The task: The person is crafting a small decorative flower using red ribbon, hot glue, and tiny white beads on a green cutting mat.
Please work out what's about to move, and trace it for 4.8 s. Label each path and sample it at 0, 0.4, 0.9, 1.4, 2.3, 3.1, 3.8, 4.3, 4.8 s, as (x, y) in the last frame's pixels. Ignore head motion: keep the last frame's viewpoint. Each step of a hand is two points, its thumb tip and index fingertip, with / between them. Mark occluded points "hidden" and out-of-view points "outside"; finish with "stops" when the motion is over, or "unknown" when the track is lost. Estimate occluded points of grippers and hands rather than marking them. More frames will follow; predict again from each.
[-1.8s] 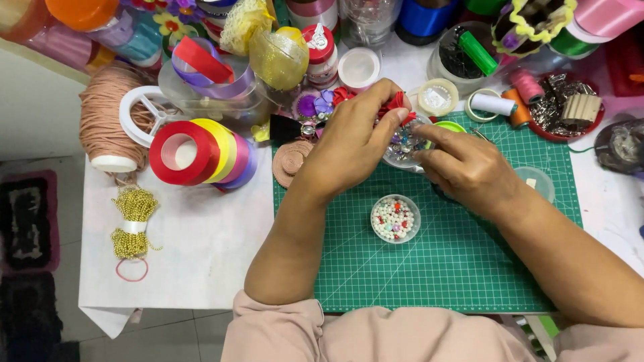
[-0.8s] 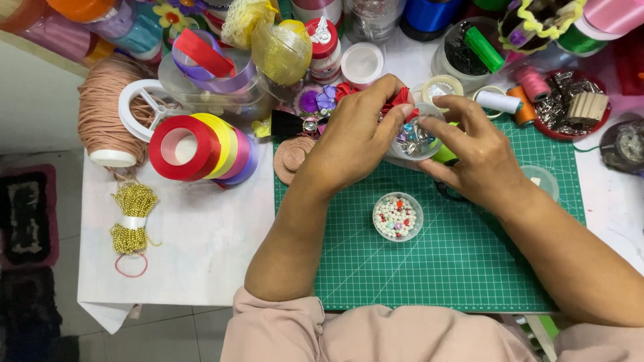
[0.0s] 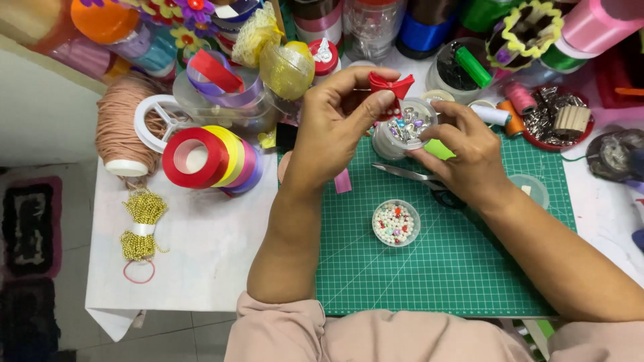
red ribbon flower with white beads: (389, 93) (404, 93) (427, 114) (439, 128) (428, 107) (420, 112) (434, 81) (422, 94) (417, 91)
clear stacked jar of rhinestones: (408, 127) (406, 141) stops
left hand: (390, 94)/(397, 75) (408, 106)/(378, 56) (432, 126)/(404, 65) (440, 131)/(419, 91) (430, 119)/(420, 79) (423, 111)/(420, 105) (422, 95)/(420, 91) (411, 99)/(404, 81) (419, 98)/(415, 69)
right hand: (410, 148)/(427, 137) (458, 91)/(458, 76) (449, 112)/(457, 106) (457, 126)/(468, 115) (440, 108)/(432, 100) (430, 101)/(427, 98) (441, 92)/(435, 95) (429, 101)/(436, 79) (424, 99)/(434, 88)

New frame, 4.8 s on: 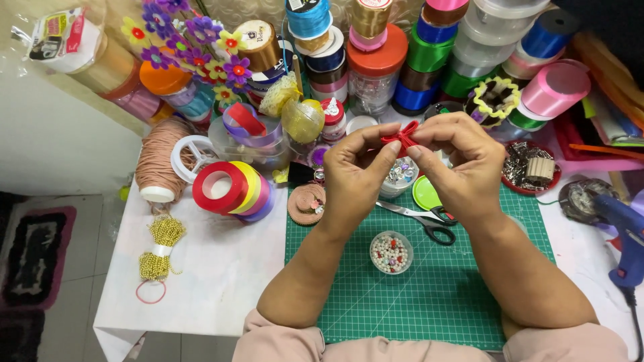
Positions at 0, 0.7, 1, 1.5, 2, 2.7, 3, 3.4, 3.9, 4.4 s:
red ribbon flower with white beads: (402, 137) (408, 139) (409, 137) (406, 139) (395, 143) (371, 141) (375, 143) (388, 149) (394, 151) (397, 146)
black-handled scissors: (423, 217) (423, 217) (423, 217) (423, 217) (420, 215) (443, 217) (442, 190) (432, 183) (434, 181) (440, 179)
left hand: (404, 142)/(401, 122) (408, 148)/(382, 103) (413, 146)/(380, 100) (407, 149)/(375, 100) (389, 148)/(384, 121) (365, 143)/(362, 127) (369, 143)/(355, 113) (383, 148)/(368, 116) (389, 153)/(374, 118) (397, 158)/(376, 113)
right hand: (408, 143)/(415, 135) (419, 134)/(422, 139) (420, 135)/(420, 143) (472, 119)/(474, 119) (449, 234)/(449, 210) (450, 238)/(446, 237) (450, 221)/(463, 204) (445, 208)/(464, 193) (446, 203)/(464, 191) (451, 201)/(468, 191)

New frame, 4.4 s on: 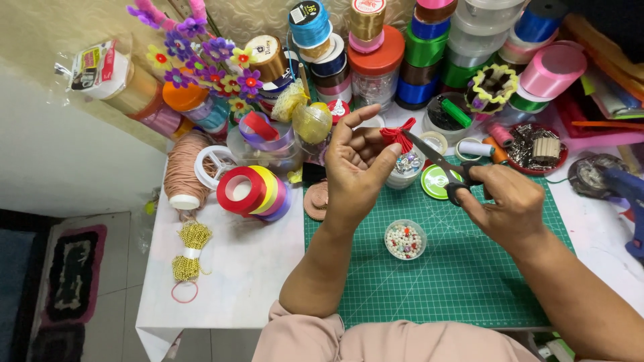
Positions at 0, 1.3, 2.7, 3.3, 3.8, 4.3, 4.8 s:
red ribbon flower with white beads: (399, 136) (393, 146) (399, 155) (398, 154) (398, 156) (387, 131) (438, 145)
black-handled scissors: (445, 166) (464, 159) (476, 155) (473, 154) (473, 155) (464, 216) (455, 223)
left hand: (400, 147)/(377, 108) (402, 154)/(369, 105) (400, 160)/(381, 111) (398, 158)/(380, 111) (395, 157)/(379, 112) (389, 138)/(343, 98) (438, 162)/(454, 178)
right hand: (456, 185)/(472, 174) (488, 176)/(509, 160) (502, 159)/(523, 148) (499, 162)/(516, 145) (497, 156)/(515, 149) (477, 235)/(495, 229) (472, 163)/(459, 144)

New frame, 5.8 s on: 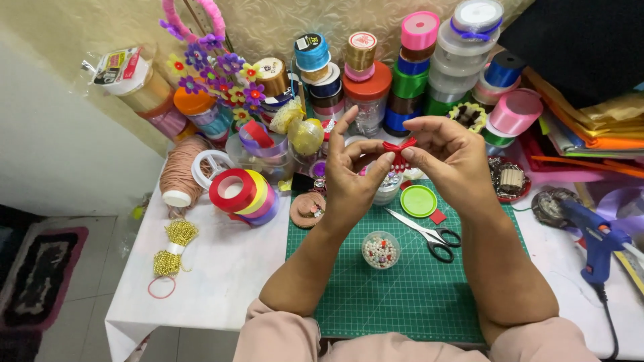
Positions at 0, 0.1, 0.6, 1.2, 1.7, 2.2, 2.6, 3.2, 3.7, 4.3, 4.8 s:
red ribbon flower with white beads: (399, 153) (398, 157) (405, 164) (407, 158) (413, 153) (409, 149) (405, 145) (394, 145) stops
left hand: (391, 156)/(351, 109) (390, 160)/(350, 112) (405, 169)/(360, 120) (421, 174)/(378, 124) (402, 156)/(407, 138) (388, 146)/(401, 139) (421, 171)/(398, 127) (386, 148)/(392, 138) (383, 147)/(389, 138) (382, 147)/(390, 138) (379, 144)/(384, 135)
right hand: (401, 152)/(404, 124) (400, 156)/(403, 128) (407, 160)/(405, 151) (412, 152)/(411, 150) (421, 140)/(420, 132) (419, 140)/(426, 125) (422, 137)/(430, 128) (401, 147)/(401, 137) (401, 145)/(402, 140) (413, 138)/(409, 144) (399, 152)/(400, 141)

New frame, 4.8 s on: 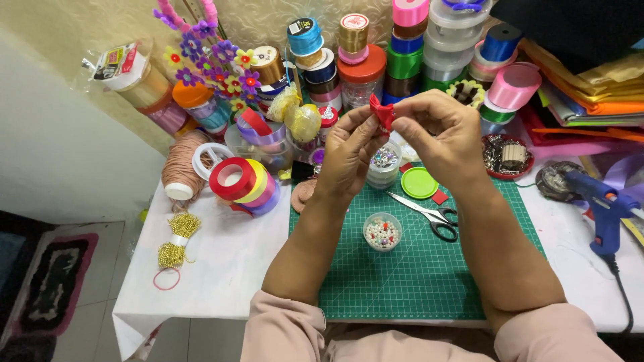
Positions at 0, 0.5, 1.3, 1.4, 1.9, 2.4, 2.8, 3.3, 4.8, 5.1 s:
red ribbon flower with white beads: (382, 114) (388, 117) (385, 118) (384, 118) (381, 126) (377, 123) (379, 123) (384, 121) (388, 123) (394, 124)
left hand: (373, 116)/(377, 108) (384, 118)/(383, 102) (383, 118)/(383, 111) (385, 120)/(383, 112) (392, 133)/(383, 114) (384, 132)/(365, 98) (381, 119)/(382, 112) (381, 117)/(382, 111) (381, 121)/(387, 118) (391, 127)/(393, 118)
right hand: (391, 118)/(392, 107) (384, 123)/(384, 112) (388, 111)/(388, 108) (388, 111)/(388, 108) (389, 122)/(388, 117) (385, 112)/(382, 115) (384, 115)/(382, 109) (387, 115)/(388, 113) (391, 111)/(389, 97) (393, 111)/(393, 94)

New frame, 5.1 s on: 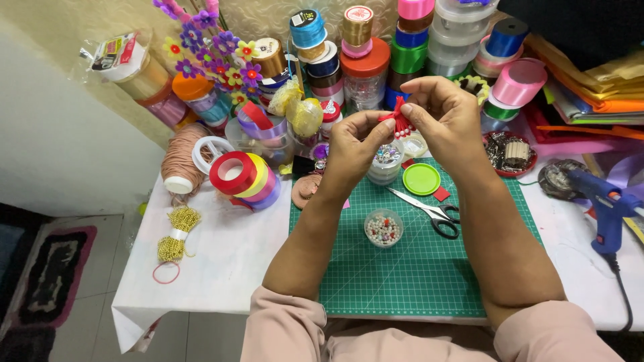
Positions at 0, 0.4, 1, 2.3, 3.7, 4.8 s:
red ribbon flower with white beads: (399, 119) (399, 121) (387, 109) (387, 118) (388, 119) (384, 103)
left hand: (395, 122)/(398, 113) (393, 121)/(394, 115) (378, 108)/(382, 103) (382, 117)/(384, 114) (383, 115)/(385, 116) (394, 116)/(390, 93)
right hand: (398, 106)/(399, 88) (397, 108)/(397, 91) (386, 124)/(389, 95) (389, 120)/(388, 106) (394, 122)/(385, 103) (385, 110)/(394, 98)

